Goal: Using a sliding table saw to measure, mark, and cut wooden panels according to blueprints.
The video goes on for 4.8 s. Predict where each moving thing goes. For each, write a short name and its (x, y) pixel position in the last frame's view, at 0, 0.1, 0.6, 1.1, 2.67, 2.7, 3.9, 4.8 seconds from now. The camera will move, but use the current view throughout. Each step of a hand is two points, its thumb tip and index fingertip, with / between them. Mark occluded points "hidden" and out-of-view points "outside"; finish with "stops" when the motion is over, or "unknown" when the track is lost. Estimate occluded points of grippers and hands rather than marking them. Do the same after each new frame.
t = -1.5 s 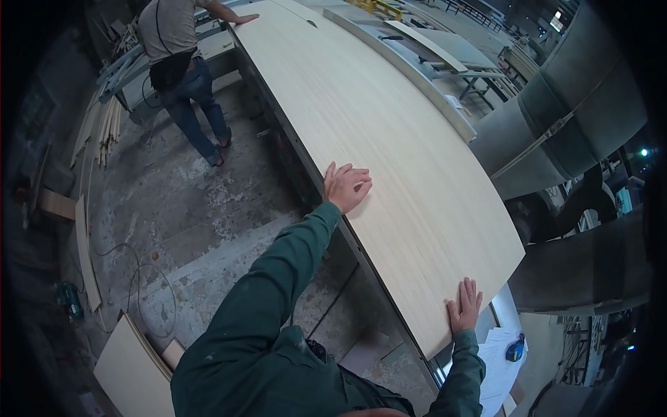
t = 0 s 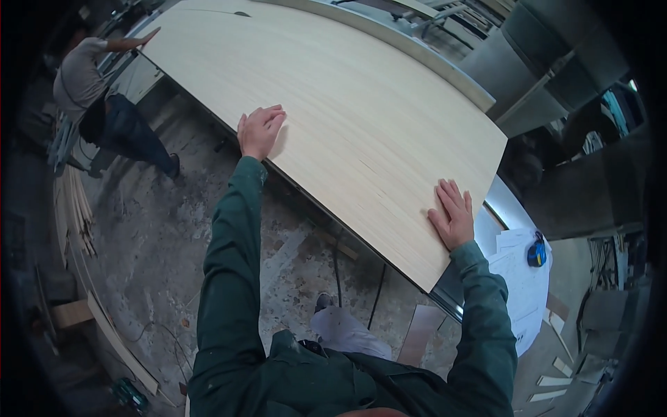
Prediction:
large light wooden panel: (328, 109) (319, 102) (291, 74) (260, 56) (202, 43) (200, 43) (183, 38) (169, 27)
metal sliding saw table: (474, 245) (473, 231) (446, 197) (379, 206) (262, 121) (261, 120) (230, 95) (211, 70)
left hand: (281, 116)/(281, 114) (270, 110)/(272, 109) (318, 145)/(308, 124) (295, 124)/(287, 107) (215, 72)/(213, 64) (214, 71)/(212, 63) unknown
right hand: (431, 213)/(438, 187) (422, 204)/(430, 179) (385, 166)/(395, 142) (341, 135)/(348, 109) unknown

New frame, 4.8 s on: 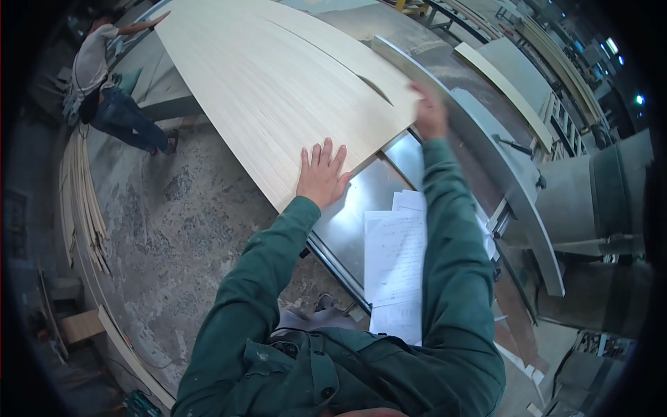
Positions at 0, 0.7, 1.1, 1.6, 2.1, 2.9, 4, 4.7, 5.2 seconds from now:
large light wooden panel: (273, 89) (271, 83) (239, 64) (238, 63) (237, 62) (263, 65) (182, 56) stops
narrow wooden strip: hidden (341, 45) (312, 31) (325, 28) (307, 27) (328, 36) outside (227, 45) (222, 70)
metal sliding saw table: (354, 214) (335, 180) (323, 158) (326, 170) (329, 181) (332, 158) (318, 151) stops
right hand: (420, 101)/(412, 87) (417, 89)/(406, 85) (386, 69)/(376, 65) (415, 89)/(406, 82) (416, 90)/(406, 84) (405, 81)/(397, 75) outside (245, 76)/(269, 99) (209, 112)/(232, 127)

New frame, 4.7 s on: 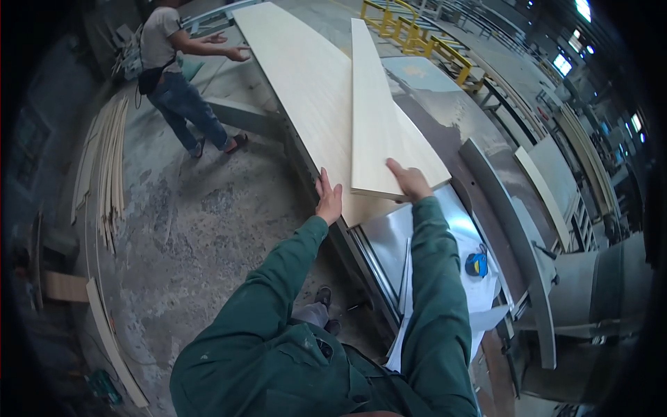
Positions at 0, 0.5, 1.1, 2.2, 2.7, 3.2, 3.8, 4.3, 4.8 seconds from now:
narrow wooden strip: (373, 115) (358, 135) (312, 156) (317, 150) (309, 158) (311, 163) (316, 150) stops
stack of blueprint papers: (469, 287) (469, 287) (469, 287) (456, 297) (456, 308) (468, 315) (460, 314) (460, 310) (455, 298)
blue tape measure: (476, 265) (476, 265) (476, 265) (476, 265) (476, 265) (479, 267) (469, 314) (469, 314) (456, 311)
left hand: (339, 186)/(320, 169) (321, 185)/(330, 183) (276, 185)/(291, 194) (273, 223)/(290, 228) (273, 241)/(292, 244) stops
right hand: (389, 158)/(395, 182) (347, 178)/(355, 195) (330, 234)/(346, 232) (406, 311)/(422, 297) (437, 349)/(442, 336) (464, 265)/(485, 267) (412, 292)/(434, 286) (427, 340)/(429, 329) (440, 310)/(464, 302)

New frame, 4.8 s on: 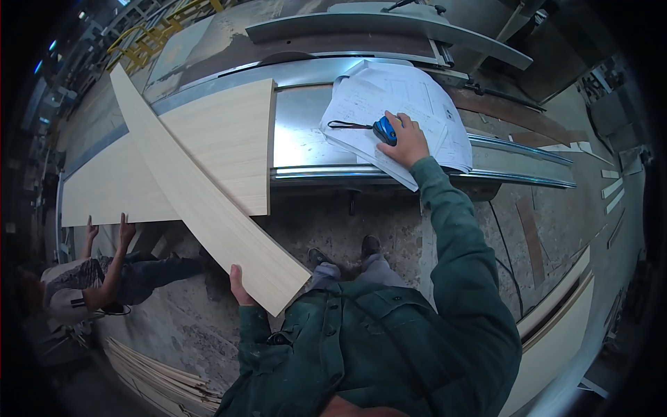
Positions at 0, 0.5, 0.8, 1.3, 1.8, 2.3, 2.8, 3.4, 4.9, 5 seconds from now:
narrow wooden strip: (185, 190) (187, 191) (185, 196) (205, 181) (275, 188) (105, 173) stops
blue tape measure: (386, 130) (405, 137) (403, 135) (403, 135) (403, 135) (402, 133) (412, 134) stops
black marker pen: hidden hidden hidden hidden hidden hidden hidden (218, 265) (156, 159) (156, 160)
left hand: (231, 267)/(247, 251) (233, 268)/(249, 252) (236, 272)/(251, 255) (273, 251)/(285, 235) (322, 240)/(331, 231) (330, 249)/(337, 246) (283, 260)/(294, 253) (254, 231)/(268, 227) (144, 203)/(146, 203) (143, 202)/(145, 203)
right hand: (384, 143)/(390, 115) (397, 155)/(411, 124) (366, 180)/(376, 155) (302, 234)/(316, 222) (443, 236)/(446, 226) (399, 143)/(407, 114) (356, 149)/(363, 130) (215, 279)/(212, 269) (149, 160)/(153, 154) (149, 161)/(153, 155)

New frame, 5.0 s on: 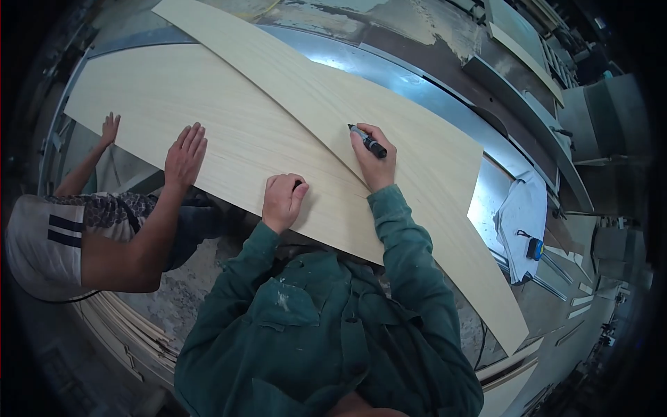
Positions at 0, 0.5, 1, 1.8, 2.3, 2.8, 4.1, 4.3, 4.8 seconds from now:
black marker pen: (369, 142) (366, 152) (374, 146) (393, 169) (395, 168) (400, 173) (475, 394) (480, 399) (516, 393)
left hand: (304, 184)/(300, 184) (301, 183)/(301, 187) (303, 183)/(301, 186) (305, 185)/(303, 187) (303, 180)/(301, 183) (309, 185)/(308, 176) (482, 379)/(476, 380) (490, 383)/(483, 384) (520, 386)/(522, 383)
right hand: (356, 136)/(361, 128) (355, 142)/(358, 140) (364, 139)/(367, 136) (379, 157)/(383, 154) (381, 155)/(385, 154) (392, 160)/(395, 157) (475, 400)/(478, 397) (480, 405)/(484, 402) (519, 393)/(517, 392)

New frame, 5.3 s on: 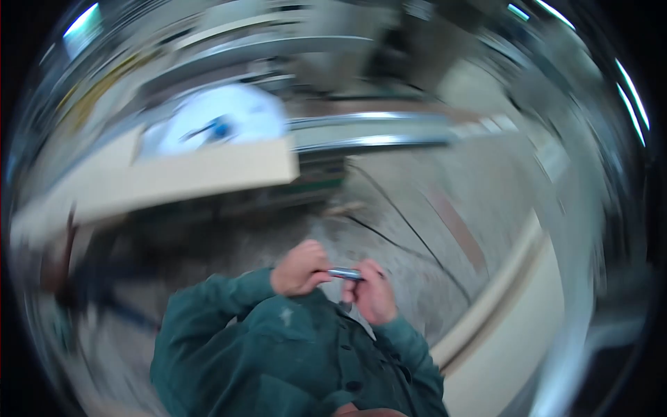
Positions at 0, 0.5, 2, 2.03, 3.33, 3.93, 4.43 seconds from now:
large light wooden panel: (104, 162) (104, 162) (104, 162) (104, 162) (78, 166) (87, 158) (120, 153)
black marker pen: (349, 274) (301, 324) hidden hidden hidden hidden hidden
metal sliding saw table: (153, 141) (153, 141) (153, 141) (153, 141) (146, 149) (154, 144) (191, 132)
left hand: (332, 282)/(333, 270) (257, 323)/(285, 301) (129, 198)/(134, 196) (128, 194)/(132, 192) (118, 170)/(118, 154) (129, 166)/(130, 151) (131, 165)/(134, 150)
right hand: (364, 265)/(354, 272) (303, 327)/(302, 323) (172, 190)/(175, 195) (173, 189)/(177, 194) (188, 159)/(193, 169) (197, 154)/(201, 162) (246, 143)/(248, 152)

